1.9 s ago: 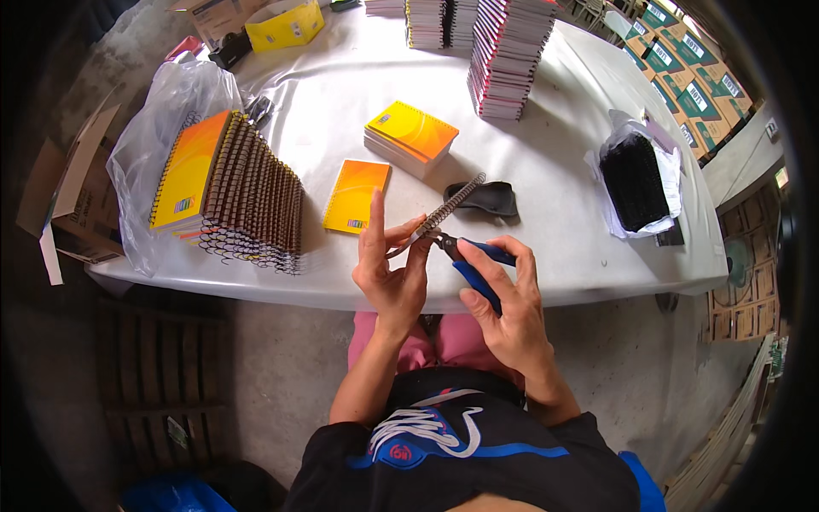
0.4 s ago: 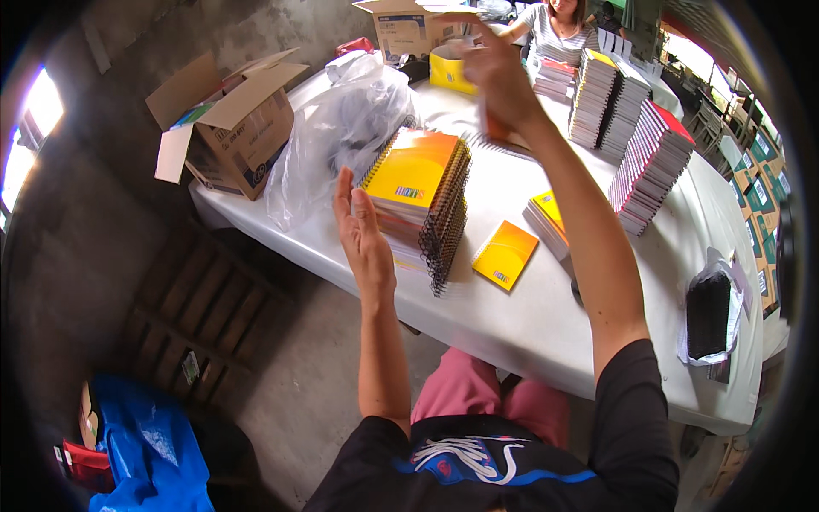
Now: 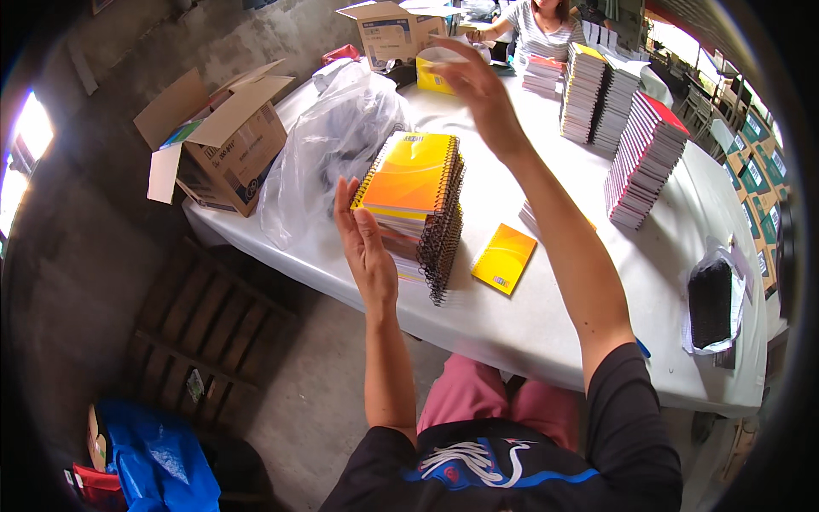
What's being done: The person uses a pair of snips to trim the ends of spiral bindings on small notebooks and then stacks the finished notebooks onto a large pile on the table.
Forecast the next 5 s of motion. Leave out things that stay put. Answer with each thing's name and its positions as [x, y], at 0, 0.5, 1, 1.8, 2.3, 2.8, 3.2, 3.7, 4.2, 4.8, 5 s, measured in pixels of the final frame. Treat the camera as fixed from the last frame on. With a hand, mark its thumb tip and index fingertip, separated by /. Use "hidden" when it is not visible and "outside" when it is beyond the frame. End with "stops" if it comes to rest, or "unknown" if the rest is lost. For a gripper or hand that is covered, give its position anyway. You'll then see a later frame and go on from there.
black rubber sole piece: [586, 290] [586, 290] [586, 290] [586, 290] [586, 290] [586, 290] [586, 290] [586, 290] [586, 290] [601, 283] [589, 315]
yellow-orange notebook: [554, 213] [558, 215] [559, 302] [559, 314] [561, 316] [560, 313] [555, 314] [556, 312] [567, 320] stops
bunch of black spiral coils: hidden hidden hidden [701, 278] [675, 286] [676, 296] stops
black spiral coil: hidden hidden hidden hidden [625, 266] [641, 286] [606, 314] [608, 325] [615, 334] [617, 341] [606, 343]
left hand: [356, 208]/[343, 177] [377, 208]/[369, 194] [587, 336]/[593, 303] [582, 333]/[566, 311] [588, 329]/[566, 314] [587, 329]/[564, 313] [580, 327]/[556, 307] [580, 326]/[565, 305] [584, 338]/[571, 305] [588, 335]/[566, 309] [584, 337]/[561, 312]
right hand: [442, 73]/[438, 45] [560, 212]/[578, 208] [568, 315]/[574, 298] [683, 287]/[696, 274] [663, 284]/[673, 276] [640, 262]/[647, 250] [607, 319]/[600, 302] [601, 321]/[594, 316] [608, 328]/[605, 316] [609, 297]/[603, 277] [596, 327]/[592, 321]

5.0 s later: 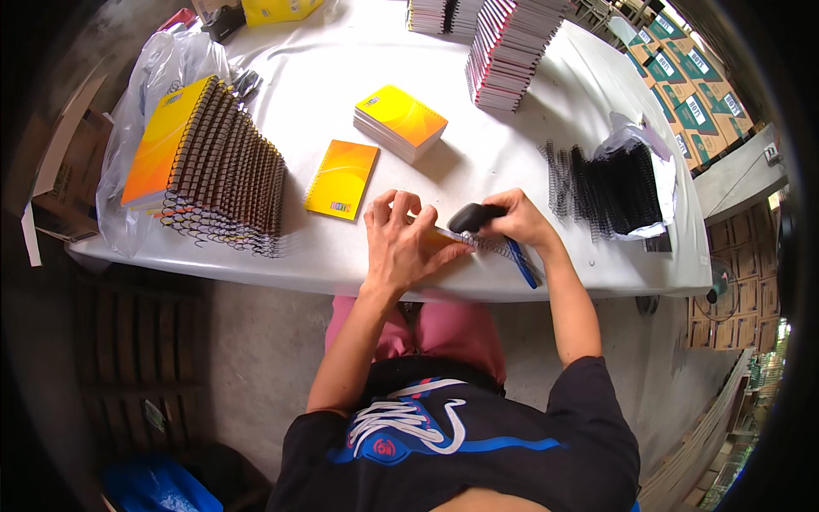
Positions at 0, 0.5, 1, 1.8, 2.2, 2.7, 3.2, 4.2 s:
blue-handled snips: [520, 257] [520, 257] [520, 257] [520, 257] [520, 257] [539, 230] [462, 246] [517, 244]
black rubber sole piece: [476, 216] [469, 220] [458, 220] [431, 192] [448, 182] [454, 191] stops
yellow-orange notebook: [433, 239] [431, 235] [426, 237] [438, 240] [444, 232] [438, 219] [427, 213] [408, 190]
black spiral coil: [499, 248] [507, 248] [477, 251] [456, 236] [450, 220] [452, 202] [441, 203] [417, 161]
left hand: [465, 249]/[427, 225] [459, 251]/[426, 223] [454, 250]/[415, 217] [448, 244]/[389, 194] [436, 217]/[398, 195] [414, 209]/[349, 168] [414, 216]/[340, 177] [347, 194]/[307, 174]
right hand: [483, 231]/[475, 225] [487, 216]/[467, 209] [470, 220]/[453, 211] [440, 199]/[427, 188] [470, 186]/[460, 165] [527, 246]/[539, 215] [446, 260]/[446, 221] [497, 250]/[509, 226]

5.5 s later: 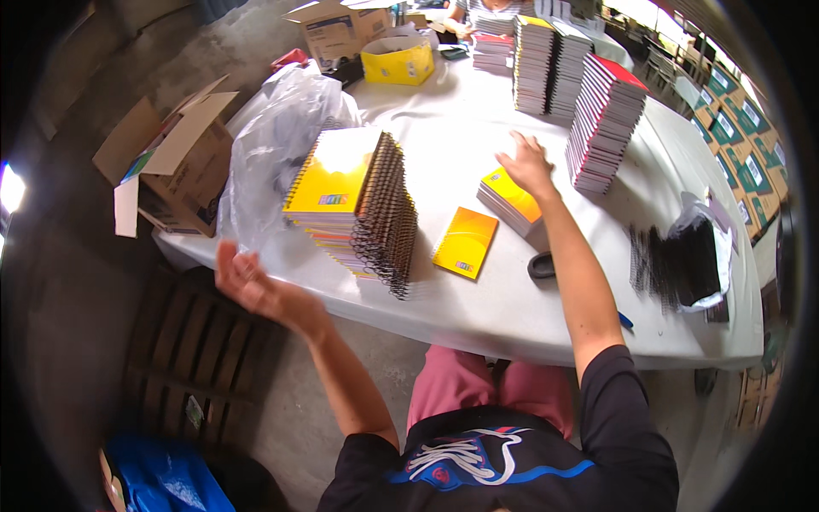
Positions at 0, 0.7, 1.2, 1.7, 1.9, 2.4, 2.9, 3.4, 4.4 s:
yellow-orange notebook: [514, 192] [515, 193] [524, 187] [537, 168] [545, 171] [567, 184] [544, 287] [537, 301] [528, 292]
left hand: [237, 260]/[225, 244] [511, 248]/[491, 213] [535, 235]/[507, 200] [523, 185]/[523, 176] [533, 186]/[527, 168] [521, 204]/[484, 166] [539, 310]/[553, 271] [570, 313]/[545, 290] [559, 301]/[537, 280]
right hand: [493, 155]/[507, 138] [519, 184]/[525, 188] [531, 191]/[543, 188] [550, 174]/[542, 174] [557, 180]/[544, 178] [570, 184]/[575, 182] [559, 290]/[565, 286] [637, 248]/[634, 231] [582, 298]/[578, 280]

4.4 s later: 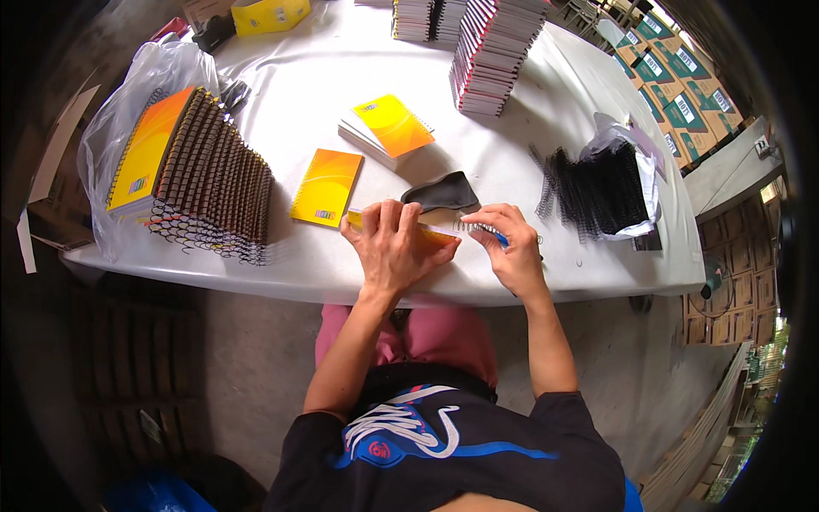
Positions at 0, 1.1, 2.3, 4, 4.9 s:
black rubber sole piece: [442, 195] [442, 195] [433, 196] [435, 239] [408, 174]
black spiral coil: [493, 230] [484, 241] [485, 258] [459, 254] [424, 226]
left hand: [449, 239]/[417, 219] [453, 244]/[421, 222] [453, 259]/[419, 233] [432, 253]/[375, 204] [400, 230]/[381, 216]
right hand: [476, 234]/[466, 214] [472, 242]/[467, 227] [460, 208]/[440, 184] [442, 226]/[429, 214] [484, 239]/[502, 199]

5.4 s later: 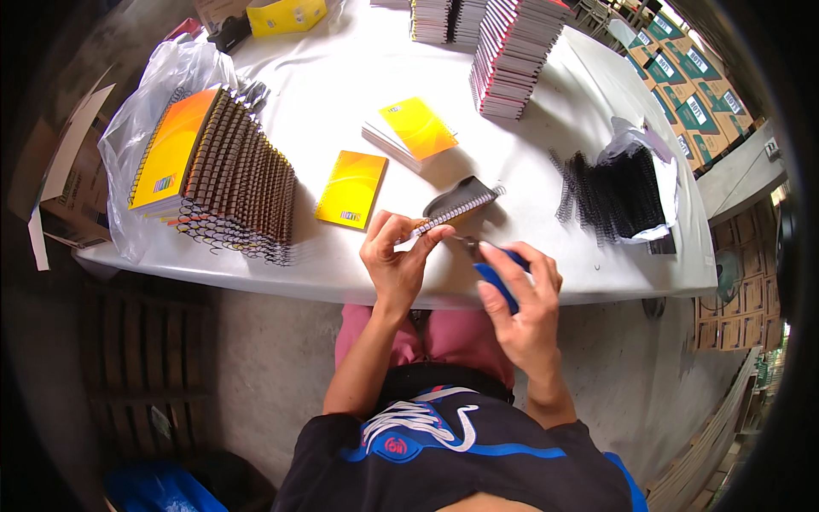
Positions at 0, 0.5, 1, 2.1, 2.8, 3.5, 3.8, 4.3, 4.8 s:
blue-handled snips: [494, 269] [469, 299] [537, 252] hidden hidden hidden [571, 259] stops
yellow-orange notebook: [450, 215] [449, 210] [435, 214] [180, 162] [172, 142] stops
yellow-orange notebook: [417, 128] [417, 128] [417, 128] hidden [437, 128] [438, 99] [442, 154] [450, 175] [512, 187]
yellow-orange notebook: hidden hidden hidden hidden hidden hidden [390, 152] [402, 168] [410, 126]
black spiral coil: [458, 211] [462, 206] [442, 187] [250, 135] [230, 127] [200, 142] stops
left hand: [445, 229]/[424, 228] [445, 239]/[436, 229] [378, 215]/[379, 195] [128, 221]/[129, 186] [137, 194]/[154, 173] [264, 238]/[213, 193] [409, 171]/[397, 141] [424, 162]/[400, 170] [389, 124]/[337, 110]
right hand: [485, 286]/[492, 247] [486, 285]/[453, 275] [522, 255]/[540, 231] [136, 144]/[107, 151] [420, 119]/[441, 112] [433, 75]/[427, 73] [450, 122]/[435, 104] [477, 155]/[460, 141] [531, 178]/[529, 161]

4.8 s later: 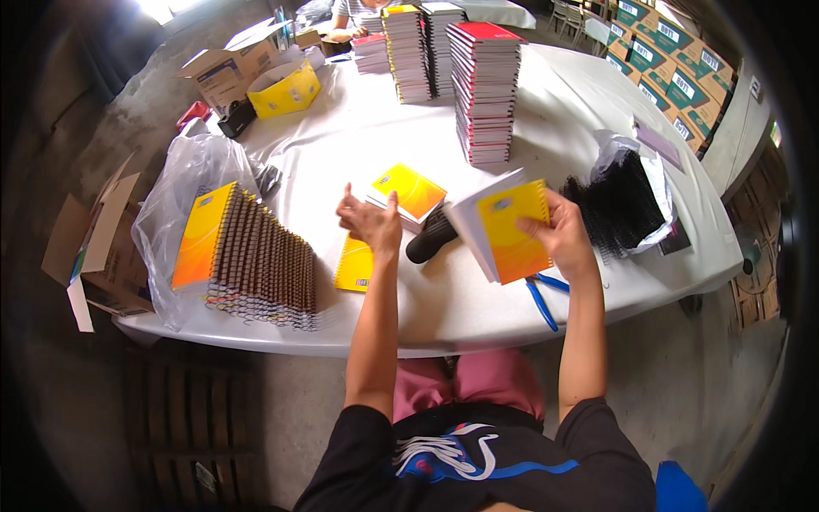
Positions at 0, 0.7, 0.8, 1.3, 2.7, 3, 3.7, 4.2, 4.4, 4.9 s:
yellow-orange notebook: [509, 229] [467, 295] [466, 298] [465, 297] [445, 296] [447, 296] [452, 294] [464, 304] stops
black spiral coil: hidden hidden hidden [550, 284] [511, 292] [515, 292] [514, 295] [529, 314] stops
left hand: [389, 193]/[341, 188] [503, 313]/[467, 279] [508, 314]/[466, 283] [509, 306]/[459, 282] [483, 301]/[454, 286] [486, 296]/[456, 280] [502, 303]/[458, 265] [492, 314]/[458, 285] [492, 311]/[456, 289] [493, 312]/[457, 295]
right hand: [512, 221]/[508, 205] [561, 203]/[570, 186] [562, 203]/[564, 190] [549, 290]/[532, 259] [495, 304]/[490, 287] [500, 301]/[494, 286] [501, 300]/[499, 271] [507, 282]/[490, 266] [472, 250]/[436, 224] [466, 258]/[451, 224]

